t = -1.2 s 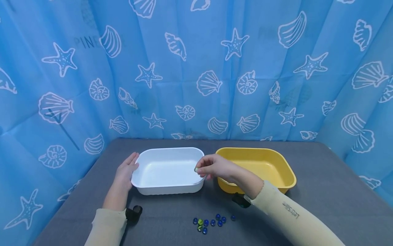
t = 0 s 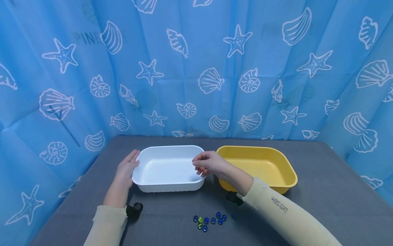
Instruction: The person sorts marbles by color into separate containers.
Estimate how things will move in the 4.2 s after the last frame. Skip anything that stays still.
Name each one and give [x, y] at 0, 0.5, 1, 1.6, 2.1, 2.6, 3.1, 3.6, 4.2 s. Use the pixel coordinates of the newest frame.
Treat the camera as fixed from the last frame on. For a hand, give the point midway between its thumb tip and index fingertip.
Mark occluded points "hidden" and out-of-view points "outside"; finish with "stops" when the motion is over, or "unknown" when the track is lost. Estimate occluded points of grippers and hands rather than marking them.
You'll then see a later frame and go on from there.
green glass marble: [201, 219] [201, 219] [201, 219] [201, 219] [201, 220] [200, 219] [200, 219] [200, 211] [198, 199]
right hand: [196, 163] [199, 165] [199, 187] [205, 213] [205, 217] [205, 217] [205, 218] [204, 212] [202, 199]

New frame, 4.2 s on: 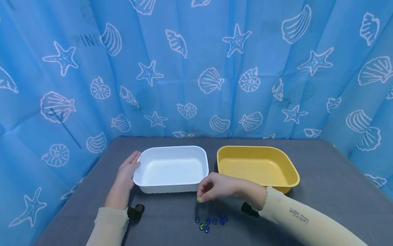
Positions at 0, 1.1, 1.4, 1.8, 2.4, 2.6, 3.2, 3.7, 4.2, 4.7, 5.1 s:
green glass marble: [199, 200] [197, 164] [194, 162] [188, 159] [184, 159] [186, 177] hidden hidden hidden hidden hidden
right hand: [202, 200] [201, 165] [198, 161] [192, 159] [188, 159] [189, 159] [192, 180] [201, 217] [204, 224] stops

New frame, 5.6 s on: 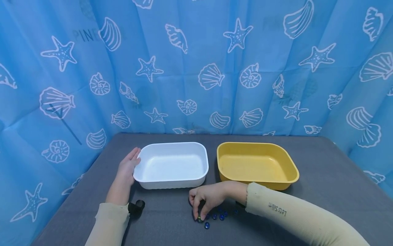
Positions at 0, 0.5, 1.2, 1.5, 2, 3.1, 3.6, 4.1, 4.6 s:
green glass marble: [200, 219] [198, 211] [198, 190] [196, 174] [195, 163] [192, 175] hidden hidden hidden
right hand: [203, 219] [202, 210] [201, 189] [200, 175] [198, 163] [195, 157] [218, 157] [255, 150] [286, 143]

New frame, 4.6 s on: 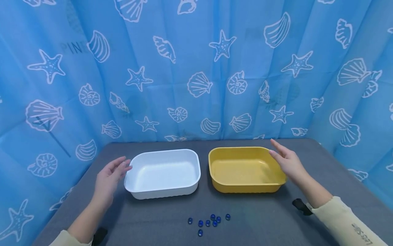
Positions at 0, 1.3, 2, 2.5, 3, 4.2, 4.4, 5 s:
blue glass marble: [190, 221] [190, 221] [190, 221] [189, 220] [191, 220] [209, 190] [211, 183] [218, 170]
left hand: [128, 159] [174, 203] [196, 220] [199, 223] [199, 223] [216, 192] [219, 185] [227, 172]
right hand: [273, 145] [281, 155] stops

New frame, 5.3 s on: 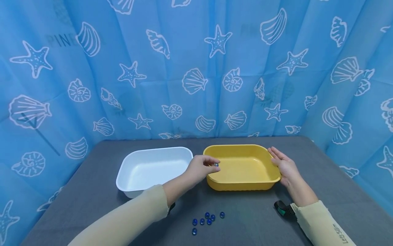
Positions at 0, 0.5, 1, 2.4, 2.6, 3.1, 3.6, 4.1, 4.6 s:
blue glass marble: [216, 165] [219, 161] [222, 161] [215, 178] hidden hidden hidden hidden hidden
blue glass marble: [195, 232] [195, 232] [195, 232] [195, 232] [195, 232] [195, 232] [194, 232] [200, 219] [205, 200]
left hand: [224, 166] [227, 162] [228, 163] [206, 202] [201, 214] [201, 232] [203, 234] [208, 222] [213, 202]

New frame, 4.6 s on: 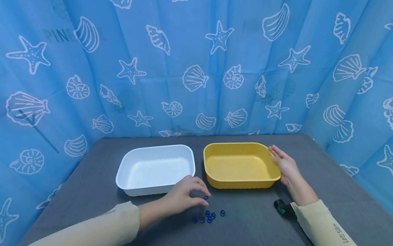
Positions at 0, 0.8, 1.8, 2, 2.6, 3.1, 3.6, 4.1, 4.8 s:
blue glass marble: [206, 198] [217, 176] [220, 166] [220, 164] [217, 177] [217, 177] [217, 177] hidden hidden
left hand: [213, 201] [225, 178] [227, 166] [227, 165] [227, 161] [222, 161] [216, 166] [211, 177] [204, 207]

